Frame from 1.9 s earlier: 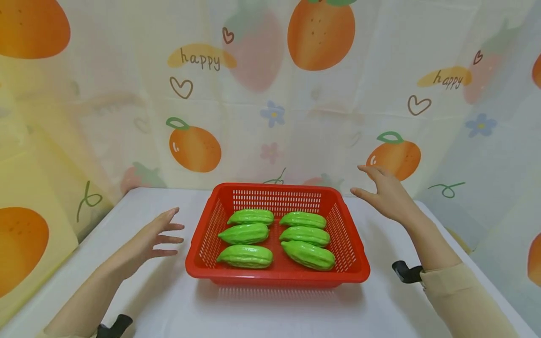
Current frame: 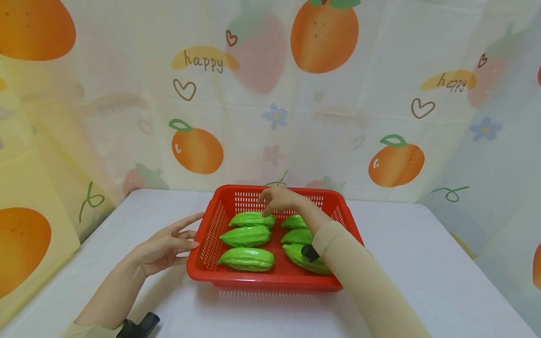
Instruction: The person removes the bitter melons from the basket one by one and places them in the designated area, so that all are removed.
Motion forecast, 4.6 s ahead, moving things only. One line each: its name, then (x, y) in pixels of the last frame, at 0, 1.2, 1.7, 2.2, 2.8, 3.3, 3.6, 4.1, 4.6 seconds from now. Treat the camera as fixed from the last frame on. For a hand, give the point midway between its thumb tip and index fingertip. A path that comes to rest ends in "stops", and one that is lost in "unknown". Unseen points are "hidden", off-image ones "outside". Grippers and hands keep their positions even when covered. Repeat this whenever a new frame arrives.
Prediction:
green bitter melon: (253, 220) (252, 220) (253, 220) (254, 219) (258, 218) (266, 209) (276, 203) (300, 187) (324, 182)
right hand: (255, 209) (260, 218) (261, 217) (262, 216) (264, 215) (273, 209) (282, 203) (302, 191) (323, 184)

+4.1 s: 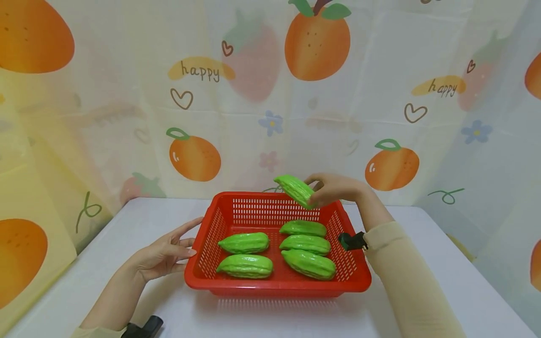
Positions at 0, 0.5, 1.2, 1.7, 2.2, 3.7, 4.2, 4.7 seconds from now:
green bitter melon: (297, 192) (320, 187) (349, 189) (358, 201) (364, 212) (365, 226) stops
right hand: (299, 195) (319, 188) (347, 190) (355, 201) (359, 213) (364, 228) (363, 229) (367, 221)

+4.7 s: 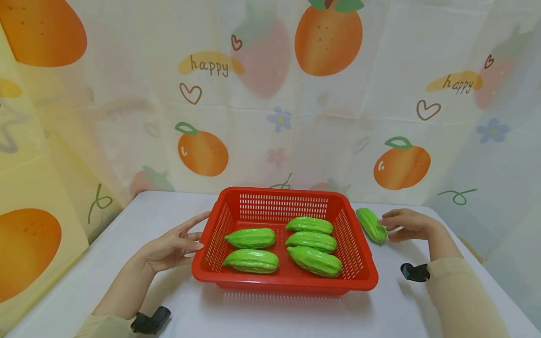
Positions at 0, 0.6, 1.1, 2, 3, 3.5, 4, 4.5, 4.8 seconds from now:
right hand: (374, 220) (372, 197) (358, 188) (316, 176) (266, 189) (253, 198) (249, 211) (252, 220) (252, 225)

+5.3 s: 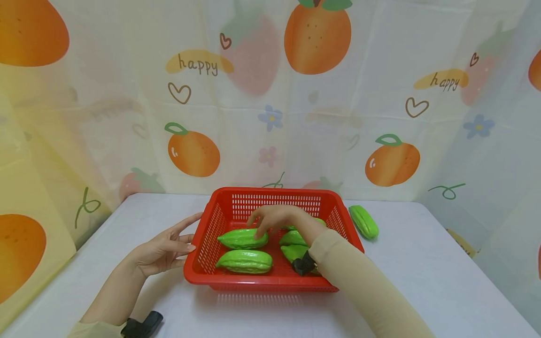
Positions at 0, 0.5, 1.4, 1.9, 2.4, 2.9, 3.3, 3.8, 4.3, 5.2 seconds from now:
green bitter melon: (244, 238) (245, 239) (244, 240) (244, 239) (246, 235) (247, 229) (252, 219) (260, 207) (276, 196) (304, 188)
right hand: (246, 232) (246, 235) (247, 236) (247, 235) (249, 232) (250, 227) (255, 219) (265, 205) (278, 196) (308, 189)

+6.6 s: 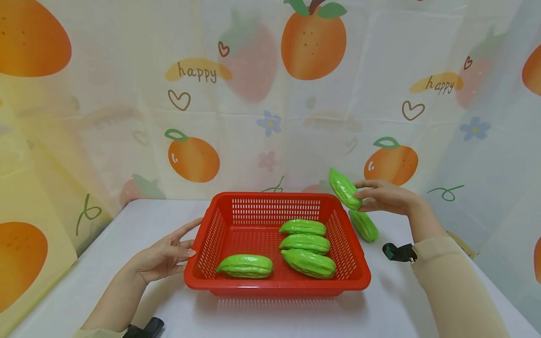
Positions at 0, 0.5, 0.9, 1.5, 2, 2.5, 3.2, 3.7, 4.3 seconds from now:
green bitter melon: (345, 189) (362, 192) (371, 198) (380, 209) (385, 217) (387, 222) stops
right hand: (347, 191) (364, 195) (372, 201) (380, 212) (385, 220) (387, 224) stops

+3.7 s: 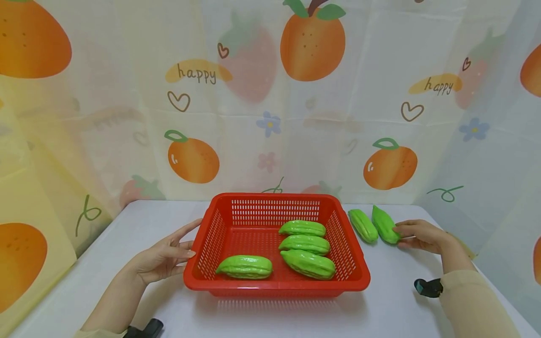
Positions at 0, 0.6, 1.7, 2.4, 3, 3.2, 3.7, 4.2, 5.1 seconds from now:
right hand: (388, 228) (389, 228) (386, 205) (365, 193) (336, 187) (326, 188) (299, 188) (270, 193) (233, 213)

